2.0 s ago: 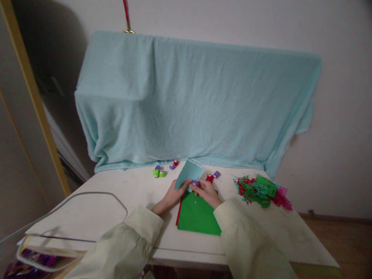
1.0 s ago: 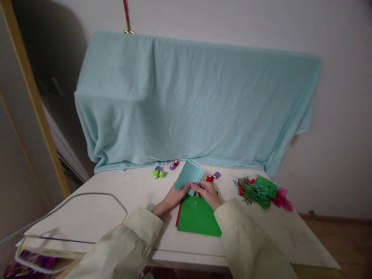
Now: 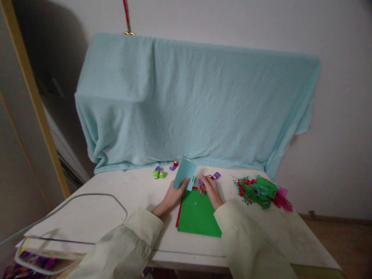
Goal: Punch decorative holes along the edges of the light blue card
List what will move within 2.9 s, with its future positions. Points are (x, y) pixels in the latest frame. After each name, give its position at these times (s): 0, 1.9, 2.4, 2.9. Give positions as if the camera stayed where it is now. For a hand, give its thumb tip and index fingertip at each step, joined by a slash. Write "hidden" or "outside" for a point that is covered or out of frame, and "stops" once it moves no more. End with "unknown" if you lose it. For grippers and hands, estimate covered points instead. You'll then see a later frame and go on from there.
left hand: (188, 180)/(188, 183) (191, 178)/(190, 180) (195, 181)/(190, 174) (189, 180)/(189, 176)
right hand: (203, 177)/(200, 183) (198, 180)/(197, 184) (196, 184)/(197, 184) (194, 186)/(196, 184)

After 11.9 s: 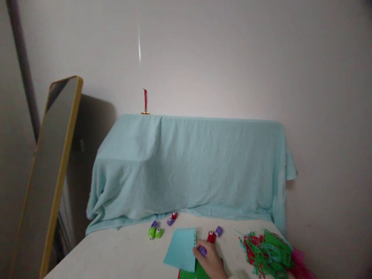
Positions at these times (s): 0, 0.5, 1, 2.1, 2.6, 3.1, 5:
light blue card: (182, 249) (182, 249) (182, 248) (192, 225) (194, 223) (194, 227) (187, 225)
purple craft punch: (202, 251) (203, 249) (203, 252) (211, 244) stops
right hand: (196, 248)/(196, 252) (194, 247)/(195, 250) (195, 246)/(195, 251) (203, 238)/(204, 239) (203, 236)/(205, 238) (203, 238)/(204, 239) (207, 233)/(204, 233)

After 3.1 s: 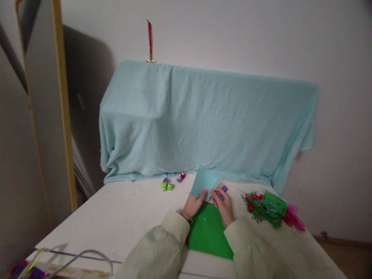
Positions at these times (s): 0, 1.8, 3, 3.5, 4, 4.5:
left hand: (207, 191)/(207, 190) (204, 189)/(198, 180) (207, 192)/(201, 182) stops
right hand: (213, 192)/(213, 193) (216, 189)/(213, 189) (214, 190)/(213, 196) (213, 191)/(213, 197) (214, 190)/(213, 193) (211, 193)/(214, 185)

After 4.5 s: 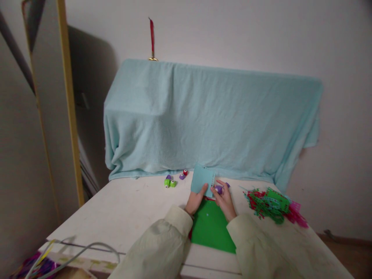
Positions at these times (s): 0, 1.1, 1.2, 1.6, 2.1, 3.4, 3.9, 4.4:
left hand: (207, 185)/(205, 180) (207, 185)/(206, 182) (207, 186)/(206, 182) (206, 185)/(206, 185) (205, 185)/(207, 187) (205, 186)/(205, 191) stops
right hand: (214, 189)/(216, 182) (210, 192)/(212, 187) (210, 192)/(212, 187) (209, 191)/(212, 185) (210, 191)/(212, 187) (208, 193)/(211, 188) (208, 193)/(210, 188) (209, 193)/(209, 191)

